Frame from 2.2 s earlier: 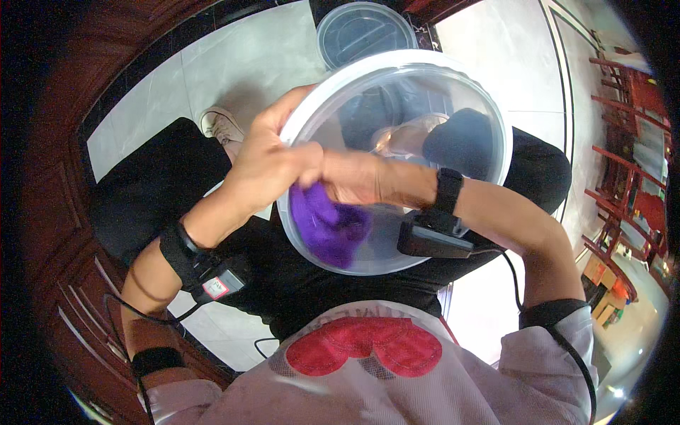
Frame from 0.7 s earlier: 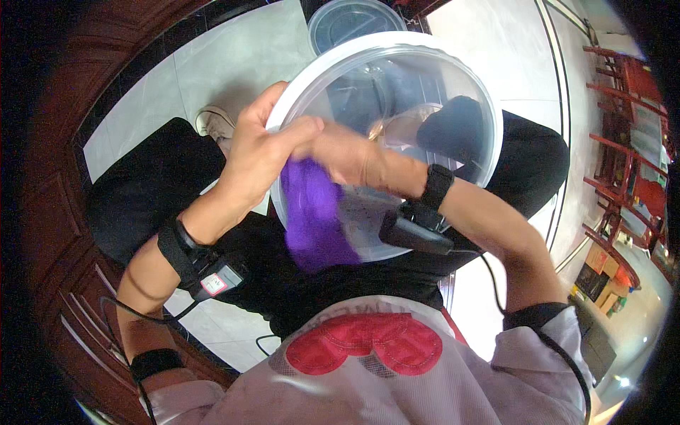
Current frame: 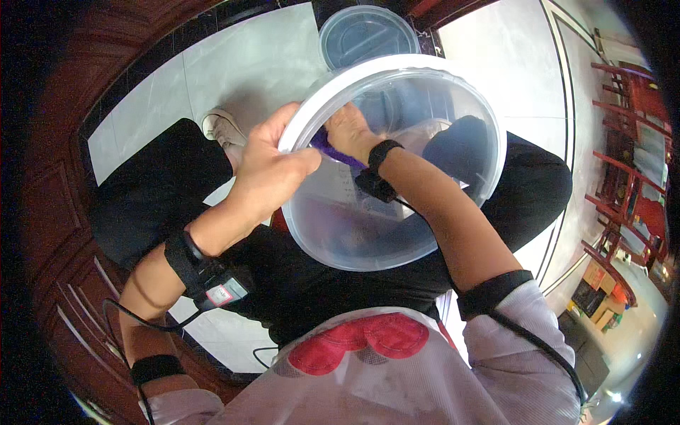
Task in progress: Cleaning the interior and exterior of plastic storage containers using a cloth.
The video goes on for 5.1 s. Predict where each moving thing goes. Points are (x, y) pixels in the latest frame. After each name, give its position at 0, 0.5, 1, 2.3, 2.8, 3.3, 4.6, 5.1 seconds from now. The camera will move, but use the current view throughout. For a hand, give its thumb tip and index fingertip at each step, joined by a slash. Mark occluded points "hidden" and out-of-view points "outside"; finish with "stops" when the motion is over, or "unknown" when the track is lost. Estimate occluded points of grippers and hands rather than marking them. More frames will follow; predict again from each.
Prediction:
clear plastic bucket with white handle: (388, 159) (379, 155) (381, 160) (375, 139) (398, 158) (410, 164) (405, 165) (406, 167)
purple cloth: (334, 150) (334, 162) (393, 128) (365, 107) (357, 70) (406, 94) (521, 117) (649, 180)
left hand: (315, 152)/(324, 120) (336, 144)/(347, 107) (331, 122)/(332, 109) (298, 146)/(311, 99) (303, 179)/(325, 101) (310, 180)/(330, 120) (300, 101)/(336, 101) (367, 216)/(345, 104)
right hand: (327, 126)/(314, 107) (340, 161)/(350, 158) (401, 137)/(374, 112) (342, 113)/(333, 118) (346, 70)/(347, 60) (373, 67)/(371, 54) (583, 91)/(573, 77) unknown

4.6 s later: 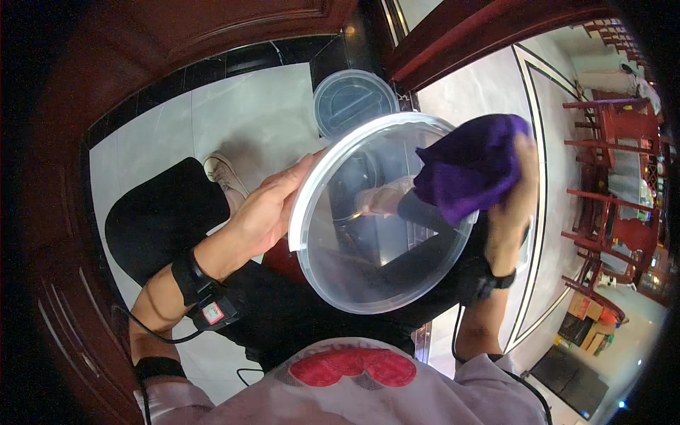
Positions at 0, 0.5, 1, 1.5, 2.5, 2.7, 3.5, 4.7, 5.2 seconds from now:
clear plastic bucket with white handle: (377, 210) (380, 212) (380, 231) (344, 208) (303, 126) (302, 122) (260, 124) (251, 148) (242, 129)
purple cloth: (470, 167) (557, 174) (348, 180) (436, 201) (428, 167) (362, 222) (435, 117) (416, 128) (416, 128)
clear round plastic lid: (355, 103) (355, 103) (355, 103) (355, 103) (355, 103) (355, 103) (355, 103) (364, 107) (387, 66)
left hand: (301, 158)/(327, 160) (347, 246)/(333, 162) (324, 232)/(338, 166) (293, 203)/(305, 173) (231, 141)/(225, 117) (231, 134)/(224, 112) (176, 113)/(195, 108) (193, 165)/(186, 173) (202, 138)/(168, 145)
right hand: (520, 137)/(513, 127) (625, 129)/(586, 71) (363, 181)/(354, 153) (442, 186)/(435, 170) (423, 195)/(420, 188) (366, 209)/(352, 218) (452, 124)/(449, 120) (401, 124)/(408, 128) (456, 62)/(460, 61)

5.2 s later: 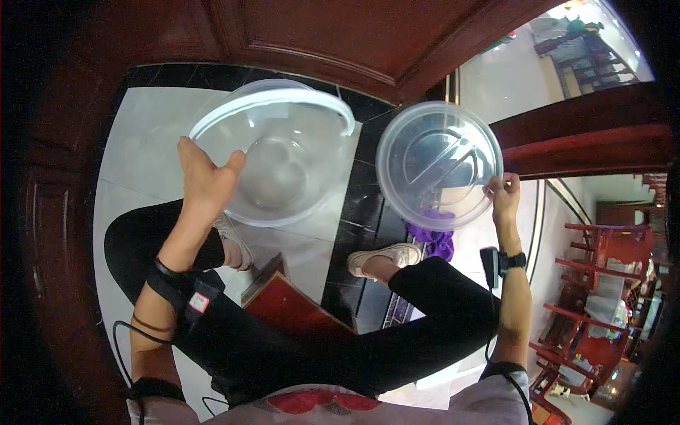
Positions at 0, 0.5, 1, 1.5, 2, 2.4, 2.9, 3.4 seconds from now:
clear plastic bucket with white handle: (272, 156) (269, 148) (260, 138) stops
purple cloth: (433, 236) (433, 236) (433, 236) (433, 236) (433, 236) (433, 236) (433, 236) (425, 224)
clear round plastic lid: (439, 166) (424, 200) (254, 267) (210, 262) (242, 240) (303, 155) (355, 125) (312, 115)
left hand: (235, 153)/(199, 138) (240, 107)/(214, 104) (309, 232)/(340, 174) (289, 191)/(318, 155) (273, 193)/(305, 154) (288, 191)/(310, 137) (311, 209)/(321, 123) (277, 170)/(277, 113)
right hand: (493, 174)/(496, 174) (506, 211)/(506, 208) (491, 203)/(490, 198) (486, 203)/(480, 179) (503, 215)/(496, 183) (477, 242)/(487, 219) (376, 263)/(379, 231) (435, 220)/(440, 211)

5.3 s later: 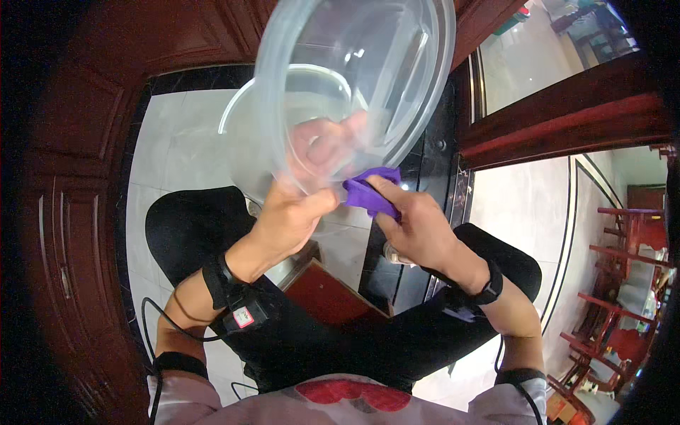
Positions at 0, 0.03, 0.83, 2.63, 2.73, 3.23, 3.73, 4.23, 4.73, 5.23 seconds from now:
clear plastic bucket with white handle: (285, 136) (285, 136) (285, 136) (285, 136) (285, 136) (305, 146) (281, 147) (179, 125) (151, 147) (154, 151)
purple cloth: (371, 191) (370, 195) (441, 168) (429, 162) stops
clear round plastic lid: (359, 80) (363, 84) (356, 109) (310, 142) (312, 144) (308, 144) (281, 142) (183, 122) (154, 142) (155, 146)
dark red wooden cabinet door: (367, 32) (367, 32) (367, 32) (367, 32) (367, 32) (367, 32) (367, 32) outside outside (416, 97)
left hand: (336, 200)/(337, 123) (339, 203)/(339, 127) (310, 201)/(324, 128) (257, 153)/(249, 165) (262, 155)/(251, 171) (263, 156)/(253, 173) (249, 169)/(248, 170) (169, 162)/(173, 167) (145, 183)/(156, 181) (149, 178)/(154, 183)
right hand: (381, 213)/(371, 183) (377, 213)/(369, 186) (464, 175)/(458, 149) (358, 162)/(361, 142) (359, 135)/(363, 145) (347, 133)/(369, 95) (330, 3)/outside unknown

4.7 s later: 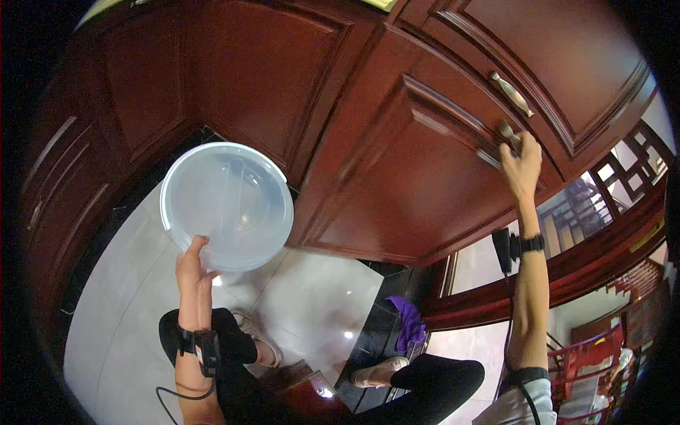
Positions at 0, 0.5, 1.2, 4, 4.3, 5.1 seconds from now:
clear plastic bucket with white handle: (227, 210) (220, 225) (334, 262) hidden hidden hidden
clear round plastic lid: (228, 207) (232, 214) (327, 251) hidden hidden hidden
dark red wooden cabinet door: (409, 170) (466, 297) (499, 340) (401, 164) (414, 159) (392, 183)
left hand: (204, 236)/(204, 237) (212, 235)/(206, 240) (294, 261)/(292, 260) (298, 233)/(291, 221) (325, 243)/(319, 229) (340, 261)/(342, 258)
right hand: (505, 142)/(517, 137) (527, 403)/(631, 314) outside (352, 29)/(376, 19) (371, 75)/(382, 41) (433, 248)/(429, 227)

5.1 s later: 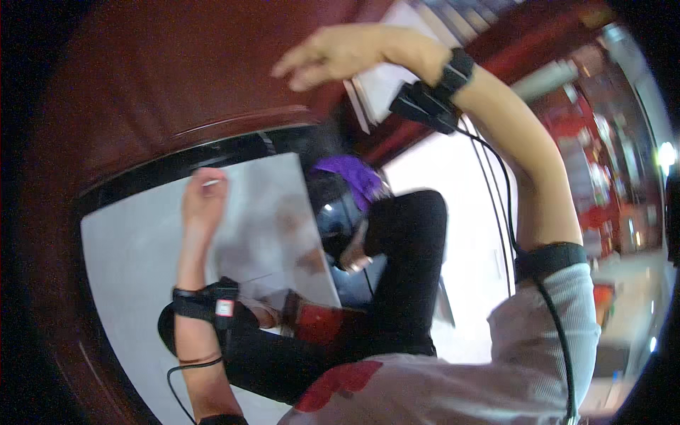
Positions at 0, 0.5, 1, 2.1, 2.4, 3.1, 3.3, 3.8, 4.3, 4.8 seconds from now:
grey rectangular lid with clear window: hidden (473, 285) (470, 287) (413, 251) (407, 265) stops
white rectangular plastic bin: hidden (473, 286) (473, 286) (473, 286) (481, 286) (549, 234) (487, 170) (386, 155) (299, 160) (294, 132)
left hand: (227, 177)/(227, 173) (263, 176)/(262, 173) (340, 149)/(336, 146) (389, 144)/(383, 145) (386, 147)/(378, 149) (405, 129)/(401, 135) (384, 95)/(388, 110) (252, 145)/(246, 109) (226, 203)/(195, 148) (186, 212)/(162, 179)
right hand: (302, 87)/(288, 68) (476, 305)/(487, 308) (461, 323)/(454, 322) (417, 286)/(412, 282) (449, 301)/(445, 299) (527, 317)/(528, 304) (548, 287)/(546, 269) (482, 177)/(466, 156) (377, 140)/(358, 150) (378, 195)/(377, 191)

